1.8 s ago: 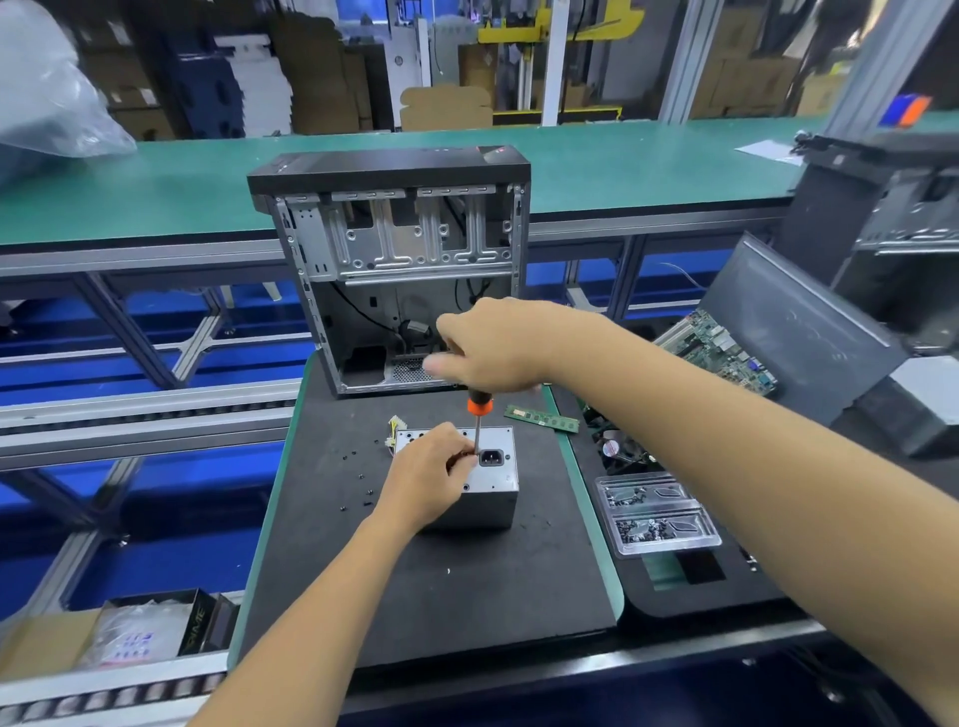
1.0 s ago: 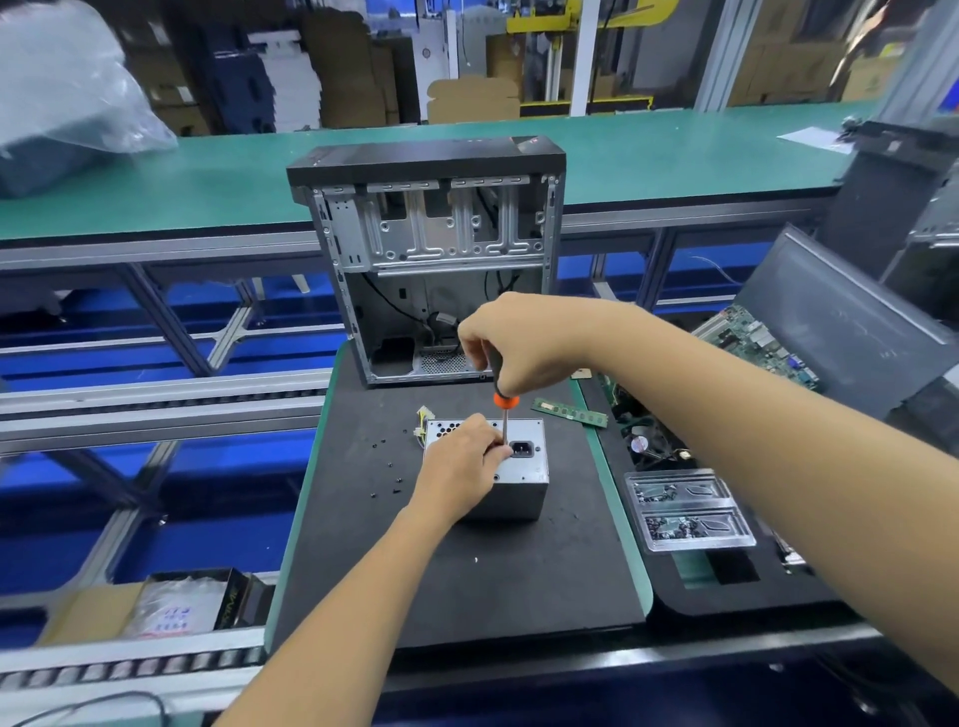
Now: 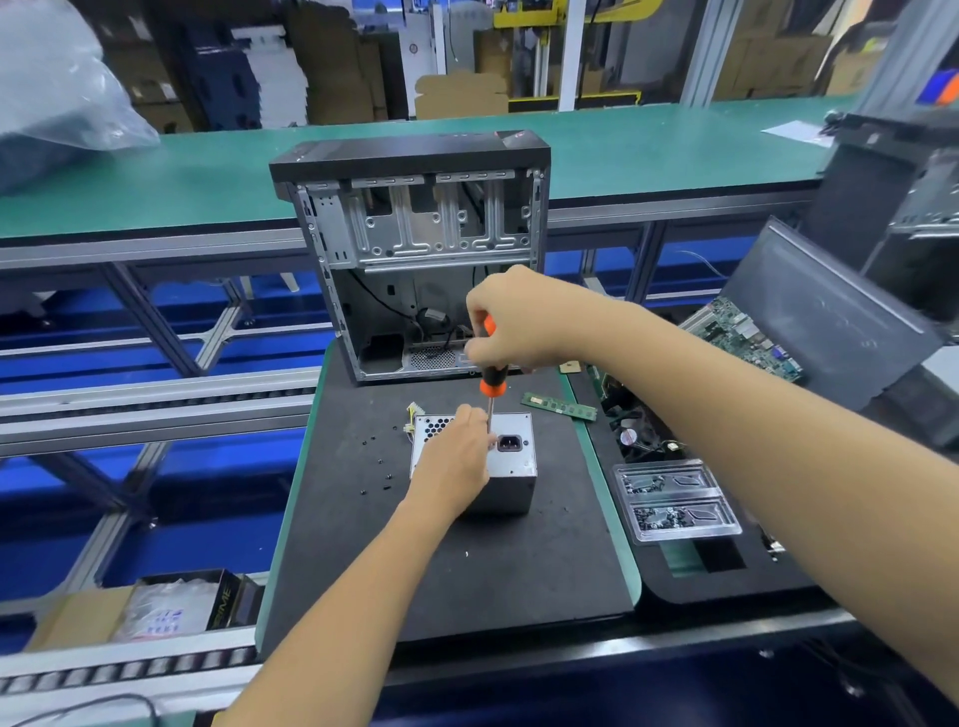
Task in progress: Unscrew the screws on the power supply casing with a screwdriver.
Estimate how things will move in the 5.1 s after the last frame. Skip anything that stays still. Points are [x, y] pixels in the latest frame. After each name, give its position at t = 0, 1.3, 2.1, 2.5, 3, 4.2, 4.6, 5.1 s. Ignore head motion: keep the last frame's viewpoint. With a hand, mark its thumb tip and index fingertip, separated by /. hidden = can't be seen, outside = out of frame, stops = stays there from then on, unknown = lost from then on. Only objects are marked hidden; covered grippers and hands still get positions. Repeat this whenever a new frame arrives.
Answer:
orange and black screwdriver: [493, 384] [415, 402] [409, 406] [412, 406] [512, 353] [548, 385] [542, 387] [535, 390]
left hand: [479, 437]/[486, 442] [360, 446]/[371, 459] [378, 468]/[377, 466] [354, 457]/[367, 464] [493, 403]/[495, 400] [526, 438]/[526, 446] stops
right hand: [476, 341]/[497, 334] [438, 411]/[441, 408] [429, 421]/[429, 409] [432, 417]/[436, 412] [505, 347]/[517, 327] [537, 361]/[551, 337] [531, 361]/[541, 338] [510, 355]/[536, 350]

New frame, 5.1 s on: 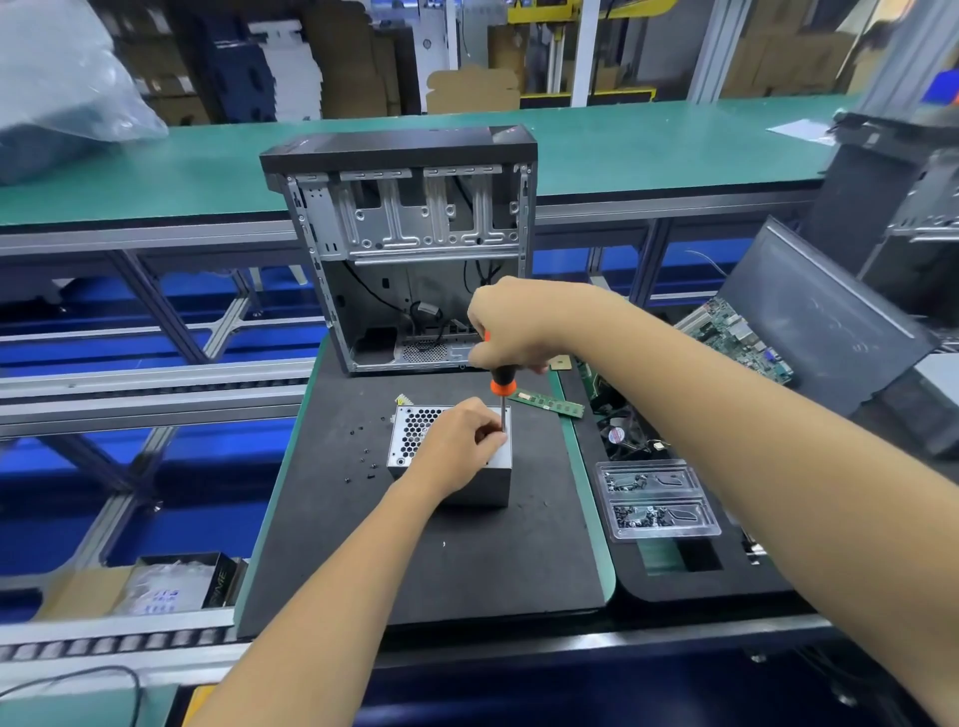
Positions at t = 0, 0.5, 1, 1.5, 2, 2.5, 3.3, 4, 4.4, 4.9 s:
right hand: [480, 347]/[505, 343] [445, 356]/[500, 352] [469, 374]/[468, 349] [487, 371]/[481, 349] [494, 376]/[473, 356] [496, 364]/[481, 337] [483, 353]/[486, 333] [448, 359]/[492, 334] [470, 353]/[492, 333] [462, 328]/[505, 327]

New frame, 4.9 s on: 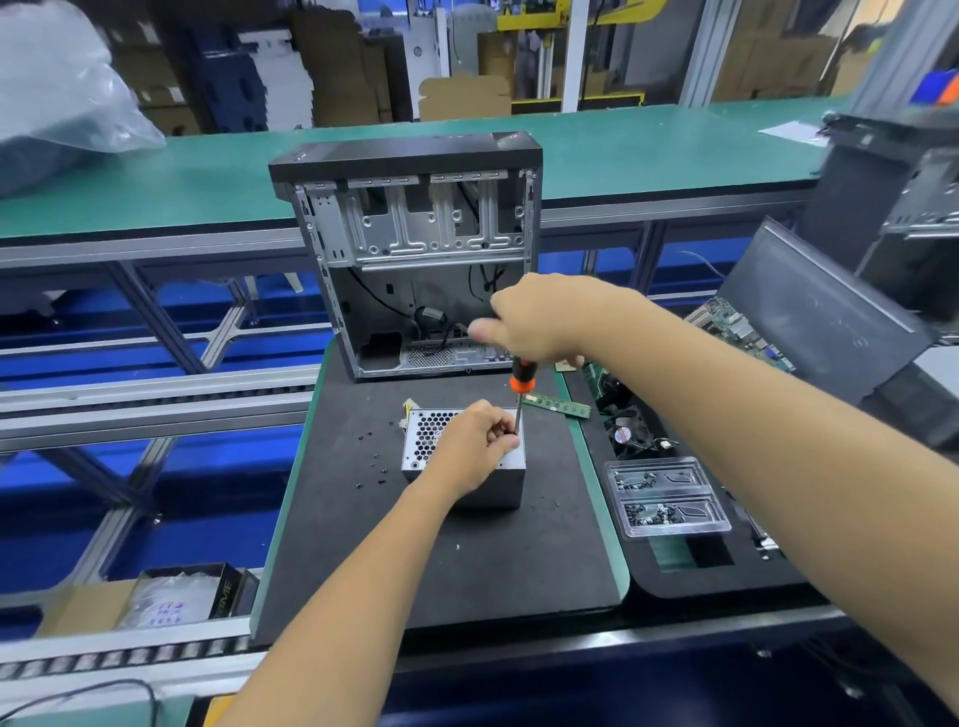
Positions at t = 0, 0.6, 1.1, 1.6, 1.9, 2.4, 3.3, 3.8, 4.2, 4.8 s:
right hand: [479, 331]/[521, 328] [499, 330]/[529, 326] [504, 368]/[496, 349] [512, 360]/[488, 353] [497, 347]/[508, 344] [516, 357]/[494, 344] [512, 355]/[498, 348] [517, 355]/[492, 345] [507, 346]/[508, 333] [509, 339]/[511, 326]

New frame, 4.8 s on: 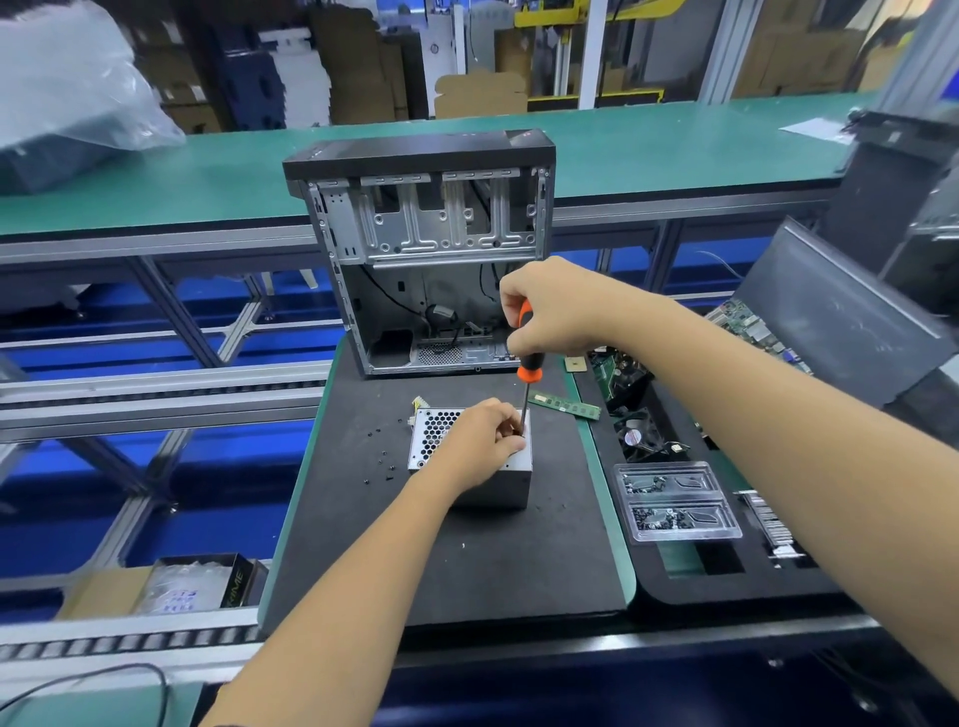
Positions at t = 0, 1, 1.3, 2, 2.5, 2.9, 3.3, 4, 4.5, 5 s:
orange and black screwdriver: [530, 369] [374, 334] [338, 302] [336, 306] [461, 345] [468, 410] stops
power supply unit: [472, 459] [472, 459] [472, 459] [472, 459] [472, 459] [477, 456] [472, 452] [471, 515] [464, 496] [463, 501]
left hand: [520, 437]/[522, 434] [356, 420]/[369, 413] [361, 443]/[373, 452] [370, 448]/[380, 451] [409, 402]/[412, 414] [425, 422]/[425, 435] [419, 425]/[415, 437] [420, 462]/[415, 488] [421, 447]/[401, 471] [425, 439]/[426, 465]
right hand: [517, 339]/[519, 326] [461, 387]/[469, 384] [435, 382]/[437, 375] [414, 373]/[437, 376] [520, 406]/[526, 403] [527, 437]/[534, 437] [524, 437]/[530, 433] [491, 437]/[512, 438] [488, 435]/[519, 429] [472, 438]/[492, 451]

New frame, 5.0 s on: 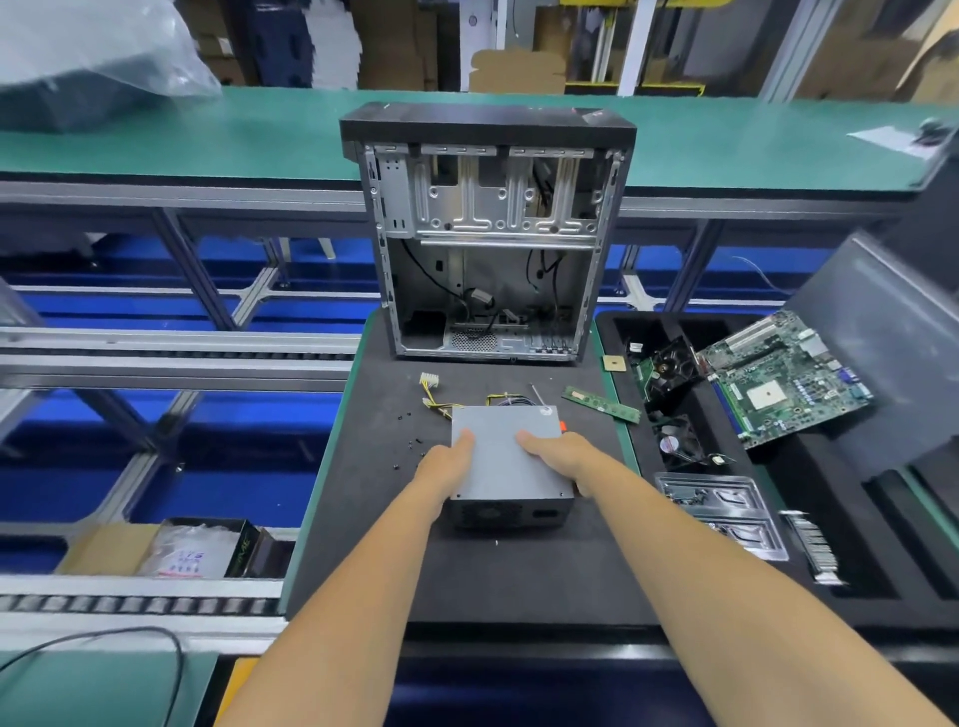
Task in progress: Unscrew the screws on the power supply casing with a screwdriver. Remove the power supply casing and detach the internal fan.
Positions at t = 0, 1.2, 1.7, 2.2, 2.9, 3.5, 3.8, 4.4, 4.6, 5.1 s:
grey U-shaped metal power supply cover: [508, 453] [507, 448] [508, 448] [509, 443] [507, 441] [509, 422] [494, 381] [423, 357] [409, 361] [394, 372]
left hand: [465, 429]/[460, 455] [457, 411]/[441, 436] [473, 407]/[478, 438] [473, 400]/[476, 430] [468, 397]/[488, 431] [468, 381]/[484, 414] [439, 327]/[462, 361] [335, 302]/[383, 310] [369, 320]/[347, 321] [349, 378]/[342, 389]
right hand: [516, 433]/[532, 447] [517, 425]/[530, 442] [518, 420]/[524, 441] [520, 412]/[529, 434] [527, 407]/[517, 432] [525, 388]/[523, 418] [532, 317]/[517, 356] [471, 290]/[475, 298] [433, 299]/[441, 293] [441, 363]/[431, 314]

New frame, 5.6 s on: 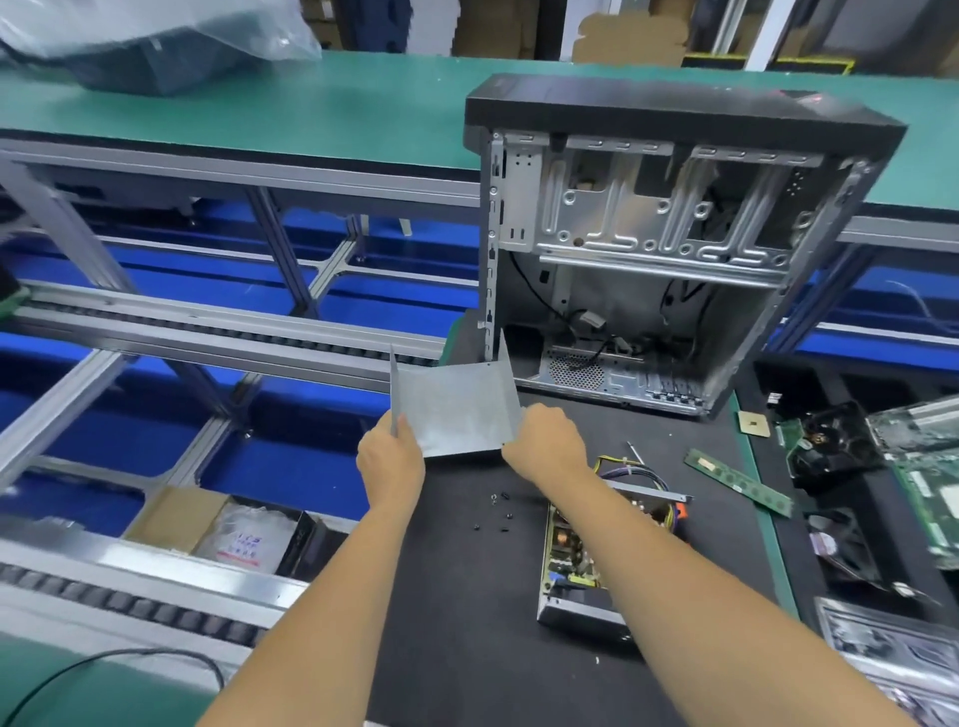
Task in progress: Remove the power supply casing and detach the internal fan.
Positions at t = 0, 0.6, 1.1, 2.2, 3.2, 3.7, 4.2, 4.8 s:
grey U-shaped metal power supply cover: [454, 406] [411, 403] [416, 403] [459, 443] stops
left hand: [396, 418]/[409, 435] [356, 421]/[372, 445] [363, 421]/[379, 443] [410, 442]/[415, 456] [577, 506]/[592, 518] [652, 603]/[640, 611] [645, 544]/[660, 557] [662, 600]/[668, 575]
right hand: [518, 442]/[526, 435] [498, 471]/[473, 445] [500, 464]/[485, 458] [503, 524]/[494, 512] [624, 484]/[616, 493] [730, 552]/[738, 564] [684, 597]/[680, 593] [684, 607]/[673, 602]

